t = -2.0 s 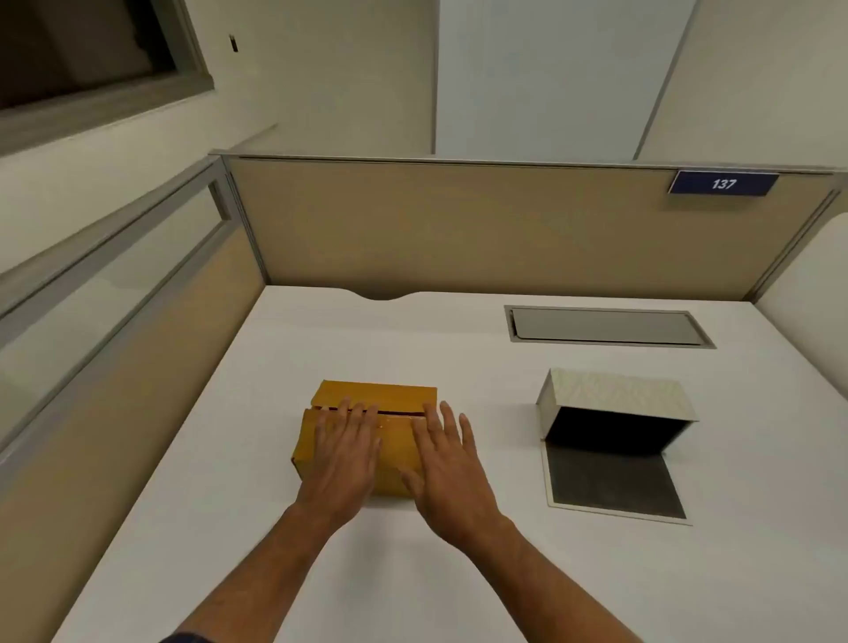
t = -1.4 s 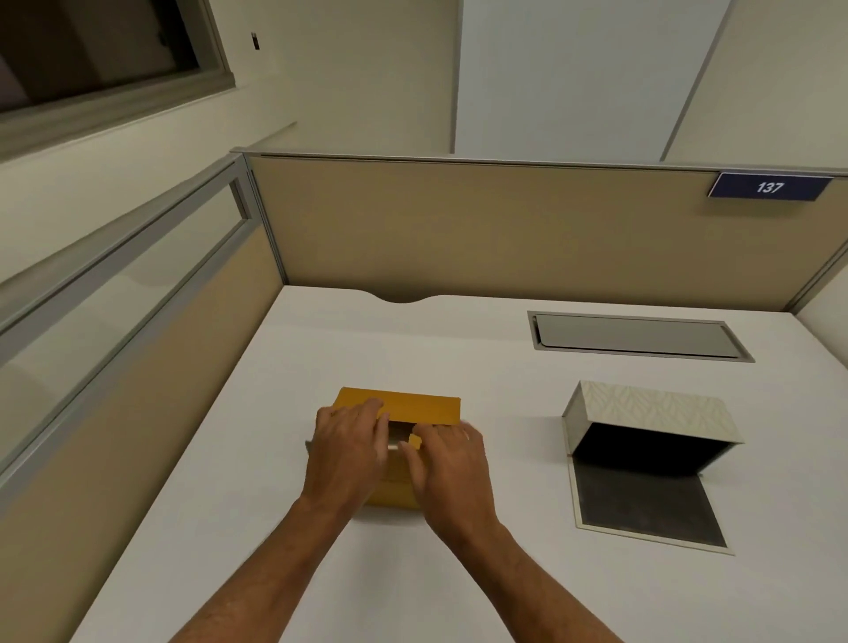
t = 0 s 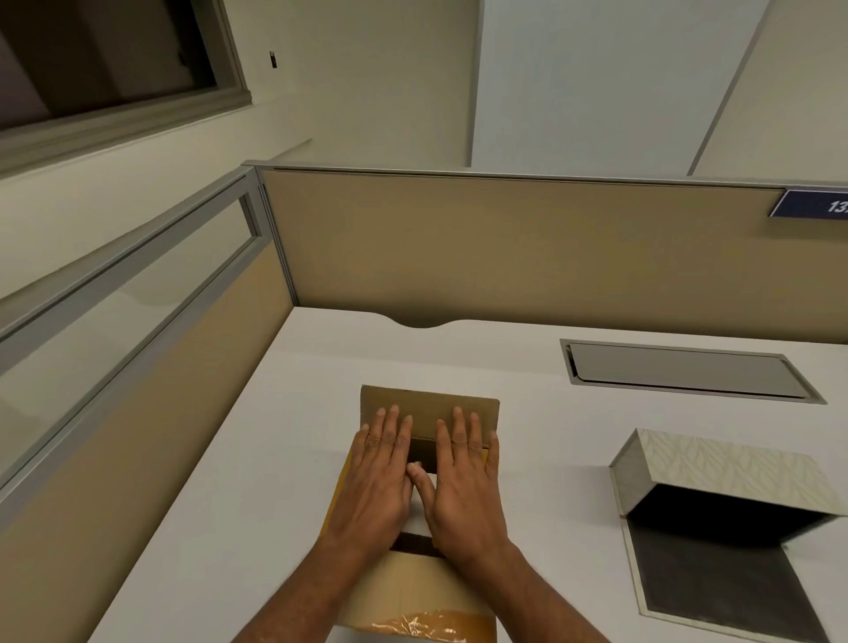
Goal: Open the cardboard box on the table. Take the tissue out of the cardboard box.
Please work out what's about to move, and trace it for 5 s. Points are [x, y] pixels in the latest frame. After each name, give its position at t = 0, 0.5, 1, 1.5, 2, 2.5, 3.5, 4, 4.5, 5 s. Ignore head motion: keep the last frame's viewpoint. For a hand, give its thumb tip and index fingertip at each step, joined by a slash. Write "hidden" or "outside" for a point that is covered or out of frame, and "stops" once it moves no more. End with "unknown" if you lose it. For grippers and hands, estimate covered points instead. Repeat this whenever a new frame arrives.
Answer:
left hand: [412, 462]/[404, 414] [409, 454]/[407, 410] [344, 435]/[366, 388] [380, 468]/[333, 426] [392, 487]/[351, 436] [415, 495]/[407, 446] [416, 514]/[411, 463] [420, 518]/[410, 462] [423, 516]/[410, 458] [425, 529]/[413, 456]
right hand: [416, 461]/[442, 417] [433, 464]/[448, 420] [512, 471]/[500, 432] [463, 499]/[512, 458] [482, 496]/[501, 470] [428, 489]/[441, 445] [420, 532]/[435, 483] [420, 537]/[436, 488] [420, 541]/[436, 492] [418, 540]/[429, 487]

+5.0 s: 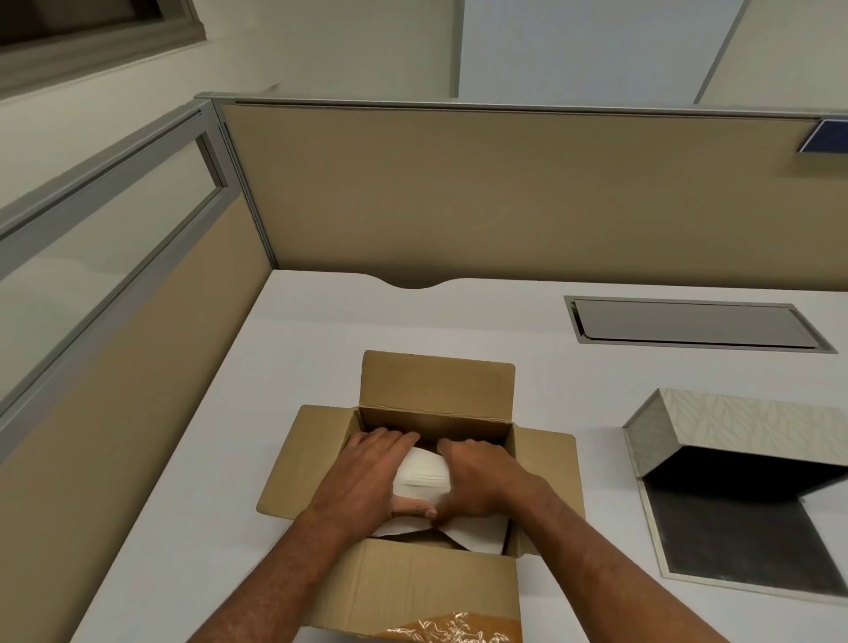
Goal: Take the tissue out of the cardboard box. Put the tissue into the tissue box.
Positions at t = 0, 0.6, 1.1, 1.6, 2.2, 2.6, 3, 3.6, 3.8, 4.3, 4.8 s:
stack of white tissues: [423, 484] [417, 468] [420, 459] [423, 431] [658, 491] [831, 541] [812, 537] [809, 522] [804, 517] [806, 515] [799, 512]
left hand: [437, 507]/[418, 429] [392, 501]/[400, 427] [382, 493]/[394, 422] [386, 462]/[380, 371] [566, 454]/[542, 374] [719, 494]/[676, 441] [705, 494]/[649, 455] [711, 482]/[664, 446] [711, 477]/[670, 442] [715, 472]/[673, 443] [702, 474]/[665, 445]
right hand: [429, 518]/[436, 460] [432, 494]/[433, 438] [441, 485]/[444, 424] [450, 466]/[462, 388] [687, 471]/[722, 389] outside outside [840, 511]/outside [836, 507]/outside [844, 500]/outside [844, 498]/[845, 473]

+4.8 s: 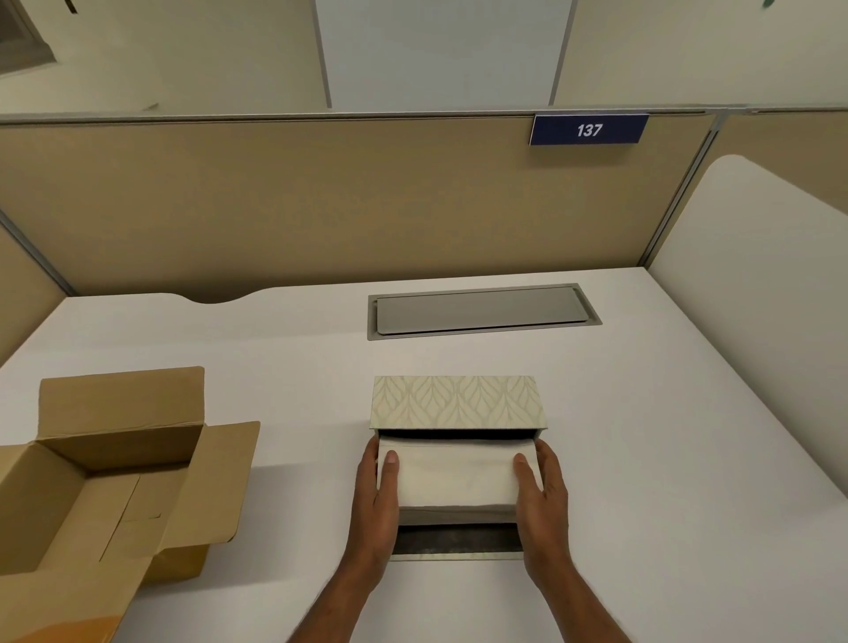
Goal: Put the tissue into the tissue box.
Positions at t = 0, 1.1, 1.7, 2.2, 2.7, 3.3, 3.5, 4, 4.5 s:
cream patterned tissue box: [457, 415] [457, 415] [457, 415] [451, 411] [449, 434] [461, 486] [460, 497] stops
left hand: [391, 454]/[378, 430] [391, 455]/[376, 431] [393, 444]/[373, 416] [420, 406]/[407, 370] [423, 438]/[411, 388] [424, 547]/[422, 494] [417, 551]/[413, 509] [423, 551]/[411, 502] [421, 598]/[406, 530]
right hand: [522, 457]/[534, 434] [521, 455]/[532, 434] [530, 445]/[550, 424] [476, 403]/[486, 369] [469, 435]/[483, 390] [479, 552]/[492, 493] [480, 574]/[491, 519] [485, 570]/[492, 521] [505, 588]/[491, 536]

